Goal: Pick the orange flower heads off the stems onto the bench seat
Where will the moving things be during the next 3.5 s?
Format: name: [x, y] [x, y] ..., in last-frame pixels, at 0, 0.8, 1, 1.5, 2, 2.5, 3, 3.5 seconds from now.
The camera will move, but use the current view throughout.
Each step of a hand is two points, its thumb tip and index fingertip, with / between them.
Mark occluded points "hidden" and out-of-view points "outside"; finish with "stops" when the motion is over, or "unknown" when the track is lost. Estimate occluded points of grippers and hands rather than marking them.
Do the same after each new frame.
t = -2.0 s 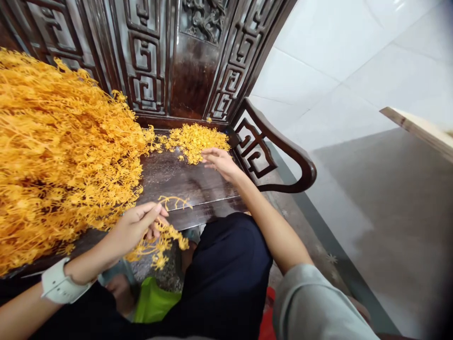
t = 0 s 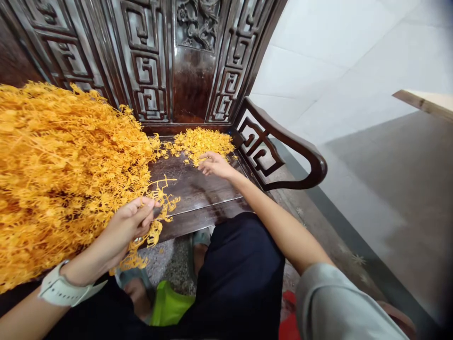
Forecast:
orange flower stem: [154, 215] [153, 218] [153, 225] [141, 231] [149, 226] [154, 213] [151, 207] [144, 207]
left hand: [159, 201]/[147, 219] [160, 196]/[157, 204] [161, 206]/[157, 218] [146, 208]/[147, 214] [153, 203]/[155, 206] [159, 201]/[165, 198] [150, 193]/[157, 193] [135, 189]/[137, 189]
right hand: [199, 161]/[202, 159] [165, 165]/[178, 170] [198, 139]/[207, 148] [204, 152]/[205, 150] [177, 187]/[174, 185] [161, 185]/[167, 183] [175, 168]/[187, 170] [189, 150]/[204, 153]

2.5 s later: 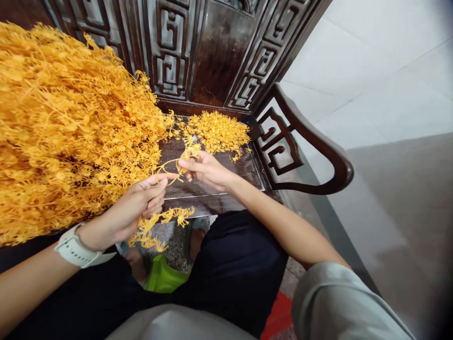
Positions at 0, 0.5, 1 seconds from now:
orange flower stem: [164, 194] [162, 187] [154, 185]
left hand: [171, 182]/[176, 179] [163, 172]/[169, 173] [148, 166]/[150, 166]
right hand: [176, 165]/[181, 164] [192, 149]/[202, 154] [207, 132]/[222, 138]

